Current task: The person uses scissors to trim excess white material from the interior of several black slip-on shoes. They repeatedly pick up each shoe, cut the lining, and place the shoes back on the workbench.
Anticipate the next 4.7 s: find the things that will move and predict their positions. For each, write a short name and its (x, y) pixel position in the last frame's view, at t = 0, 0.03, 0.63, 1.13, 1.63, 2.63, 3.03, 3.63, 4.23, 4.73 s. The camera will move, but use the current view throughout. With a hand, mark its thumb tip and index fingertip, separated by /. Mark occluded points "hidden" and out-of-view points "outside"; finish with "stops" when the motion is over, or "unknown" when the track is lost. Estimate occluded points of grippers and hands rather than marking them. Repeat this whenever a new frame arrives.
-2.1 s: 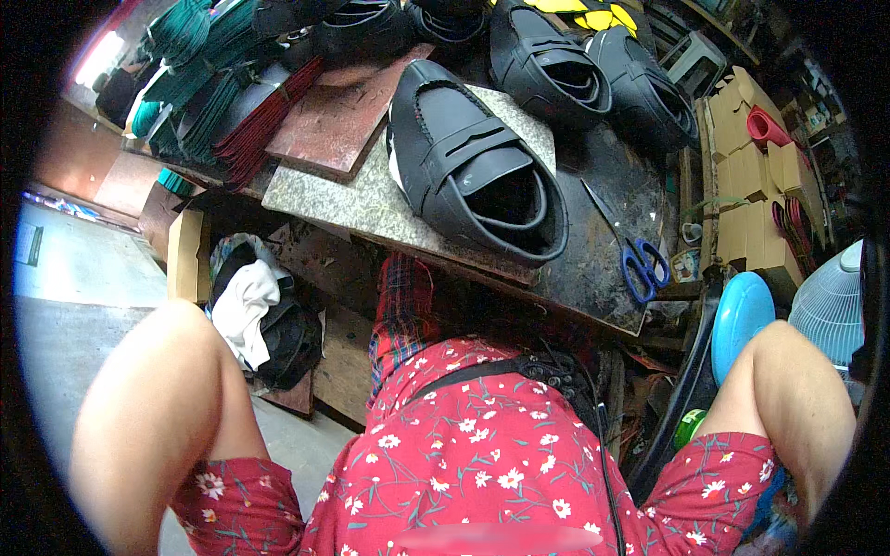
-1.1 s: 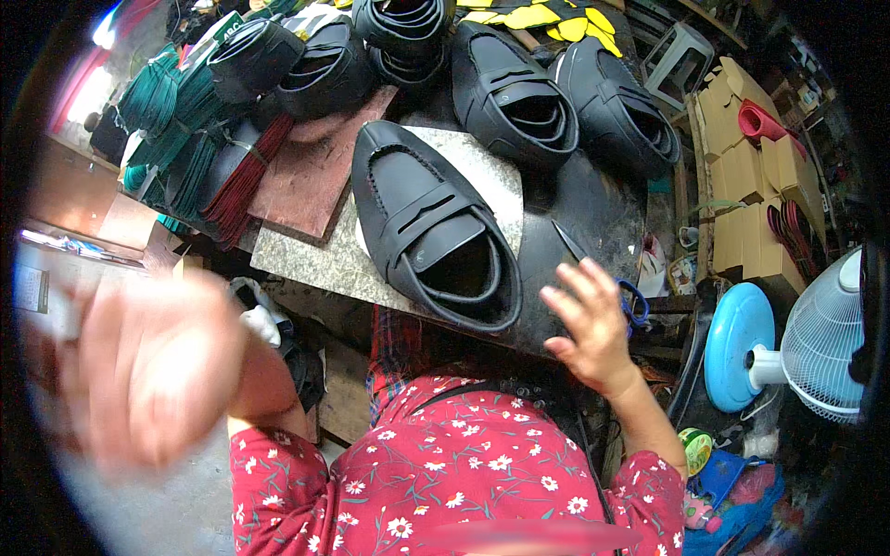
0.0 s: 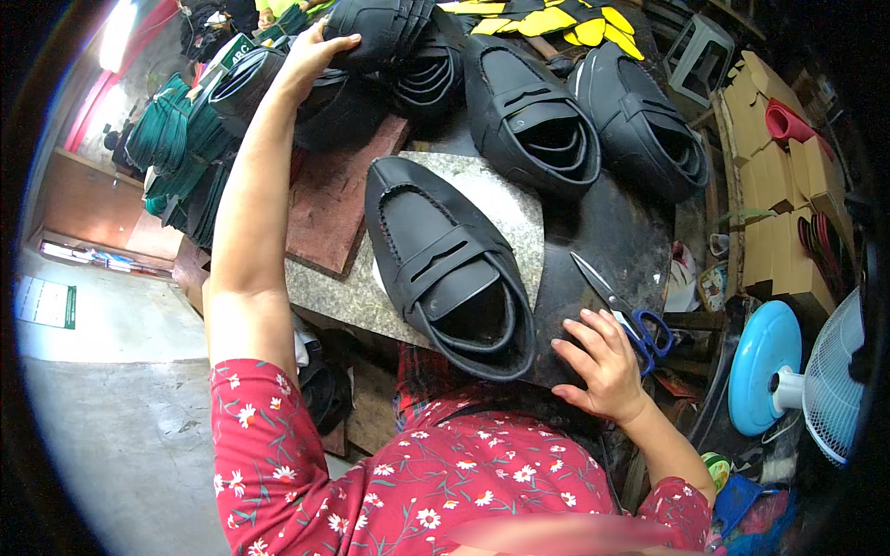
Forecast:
stack of black loafer uppers: (378, 31) (379, 30) (381, 22) (386, 27) (392, 31) (393, 77) stops
small stack of black loafer uppers: (245, 88) (245, 88) (245, 88) (245, 88) (245, 88) (251, 98) (316, 102) hidden hidden (267, 169)
left hand: (357, 37)/(351, 23) (356, 37)/(350, 22) (370, 19)/outside outside (431, 59)/(424, 43) (234, 99)/(199, 85) (305, 96)/(282, 64) (275, 345)/(264, 342) (340, 392)/(298, 396) (338, 397)/(300, 378)

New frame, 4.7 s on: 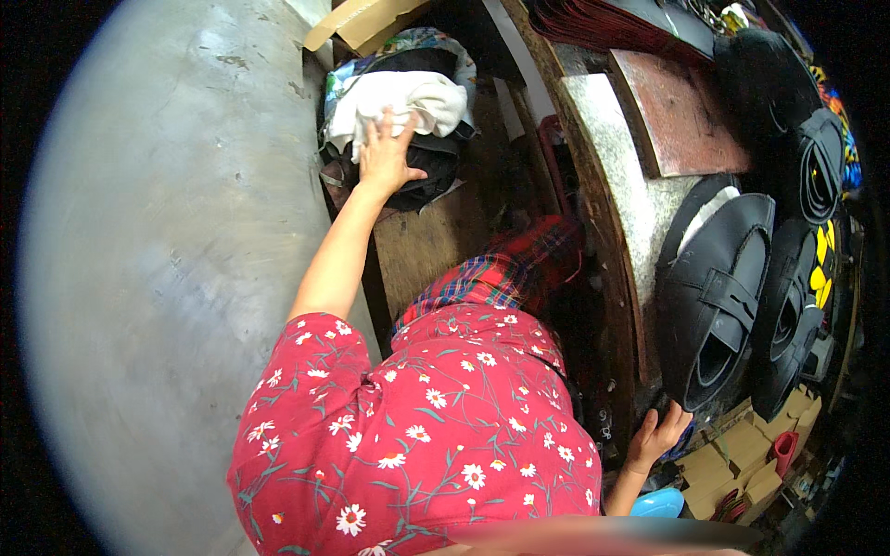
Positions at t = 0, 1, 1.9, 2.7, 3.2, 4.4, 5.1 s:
white towel: (396, 106) hidden (342, 123) (350, 107) stops
black fabric bag: (421, 170) (345, 77) (394, 145) stops
tan cardboard shoebox: (364, 19) (364, 19) (364, 19) (366, 38) (374, 52) (377, 44) (361, 23)
left hand: (419, 171)/(414, 116) (314, 35)/(317, 38) (401, 104)/(399, 82) (349, 52)/(353, 60) (340, 68)/(323, 70) (338, 68)/(327, 73) (340, 47)/(337, 49)
right hand: (652, 411)/(676, 394) (651, 413)/(676, 396) (618, 380)/(637, 352) (579, 326)/(597, 309) (578, 313)/(590, 289) (613, 243)/(636, 222) (641, 327)/(662, 292)

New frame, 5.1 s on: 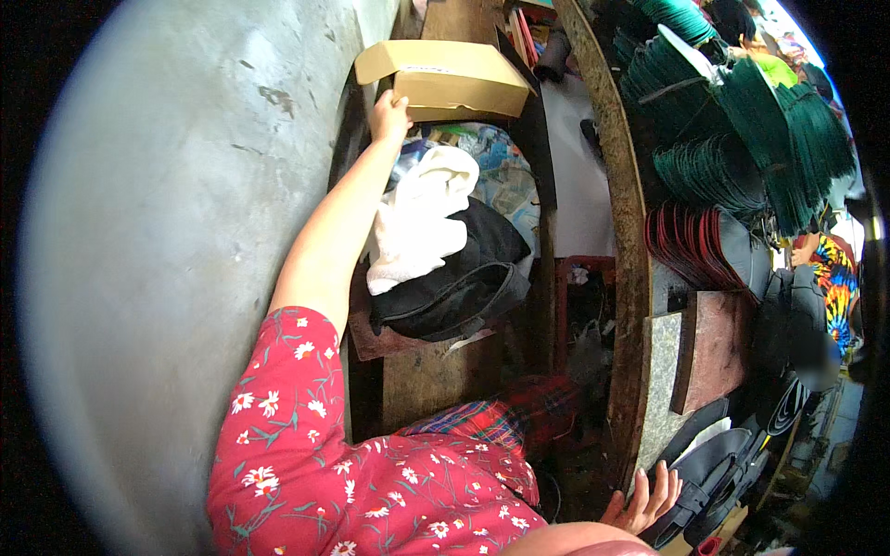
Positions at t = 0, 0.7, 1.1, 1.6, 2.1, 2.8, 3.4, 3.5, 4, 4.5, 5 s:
tan cardboard shoebox: (448, 79) (454, 45) (442, 79) (516, 81) (547, 83) (555, 86) stops
colorful printed plastic bag: (487, 167) (487, 167) (487, 167) (487, 167) (487, 167) (516, 183) (538, 195) (552, 200) (542, 211) (547, 193) (512, 205)
left hand: (408, 92)/(403, 91) (402, 62)/(398, 56) (402, 112)/(393, 112) (451, 90)/(444, 82) (499, 52)/(469, 30) (493, 118)/(484, 106) (509, 147)/(504, 136) (519, 142)/(521, 124) (532, 158)/(538, 136) (505, 140)/(505, 121) (476, 164)/(451, 146)
right hand: (624, 490)/(646, 470) (659, 519)/(667, 484) (681, 502)/(675, 471) (681, 489)/(669, 469) (665, 401)/(666, 380) (542, 243)/(556, 238) (594, 222)/(571, 239) (583, 231)/(569, 228) (574, 233)/(568, 217) (590, 200)/(593, 185) (563, 209)/(564, 193)

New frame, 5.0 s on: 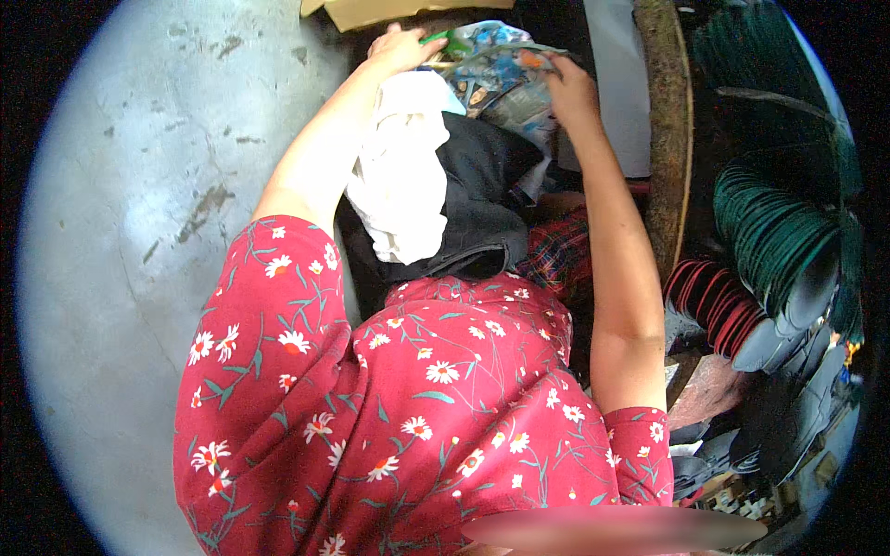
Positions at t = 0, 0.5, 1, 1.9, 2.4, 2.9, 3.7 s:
single black loafer upper: (682, 40) (682, 40) (682, 40) (633, 36) (642, 46) hidden hidden
colorful printed plastic bag: (494, 76) (493, 70) (477, 62) (478, 138) (527, 187) (524, 167) (486, 84)
left hand: (446, 46)/(424, 35) (450, 36)/(452, 30) (443, 46)/(443, 31) (411, 82)/(407, 68) (398, 91)/(392, 80) (416, 71)/(412, 60) (432, 41)/(431, 31)
right hand: (537, 70)/(540, 54) (589, 76)/(575, 68) (611, 66)/(611, 65) (622, 46)/(632, 46) (630, 61)/(635, 61) (620, 63)/(626, 62) (611, 49)/(621, 45)

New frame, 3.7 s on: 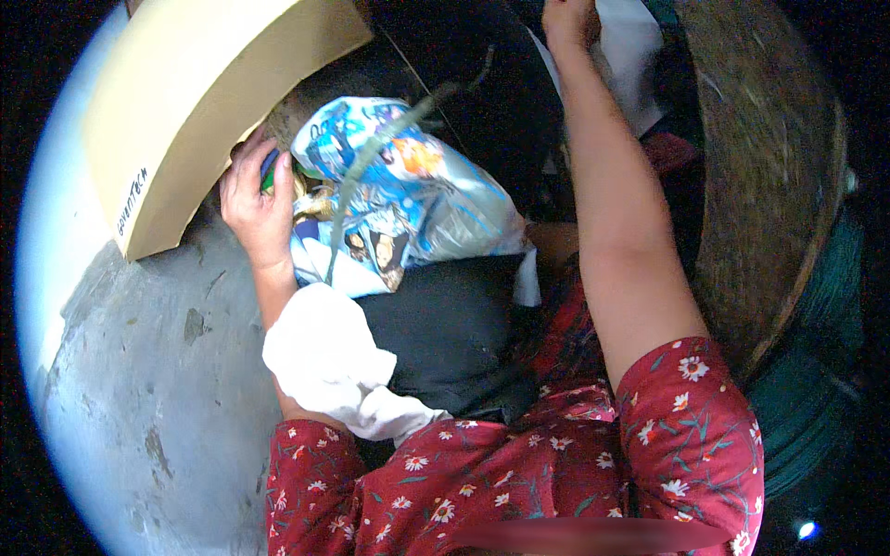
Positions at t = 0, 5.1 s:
colorful printed plastic bag: (396, 195) outside
left hand: (285, 152)/(272, 139) (686, 492)/(708, 504)

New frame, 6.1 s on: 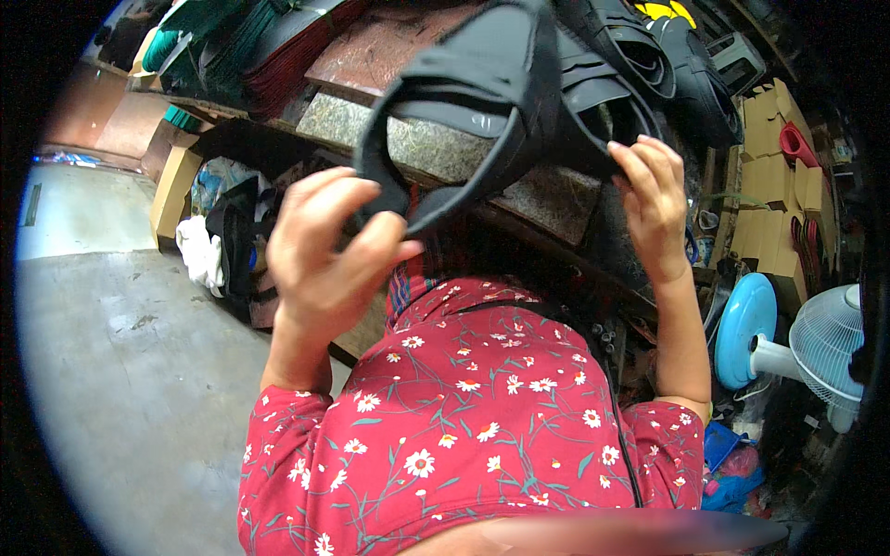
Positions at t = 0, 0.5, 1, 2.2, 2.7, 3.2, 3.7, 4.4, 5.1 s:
blue-handled scissors: (688, 243) (660, 231) (717, 235) (582, 251) (567, 248) (567, 251) (580, 253) (571, 259) (573, 126)
single black loafer upper: (466, 118) (460, 146) (459, 159) (454, 230) (447, 234) (439, 240) (437, 248) (439, 221) (410, 189)
stack of black loafer uppers with white lining: (598, 97) (545, 135) stops
left hand: (422, 248)/(397, 219) (468, 296)/(442, 252) (422, 159)/(425, 125) (502, 182)/(511, 165) (500, 174)/(488, 163) (478, 190)/(474, 182) (482, 187)/(483, 153) (446, 214)/(453, 183) (430, 184)/(432, 151)
right hand: (621, 179)/(613, 144) (670, 248)/(681, 229) (704, 256)/(706, 241) (589, 288)/(613, 265) (576, 282)/(602, 261) (572, 288)/(597, 267) (584, 284)/(611, 269) (578, 299)/(603, 280) (579, 166)/(606, 149)

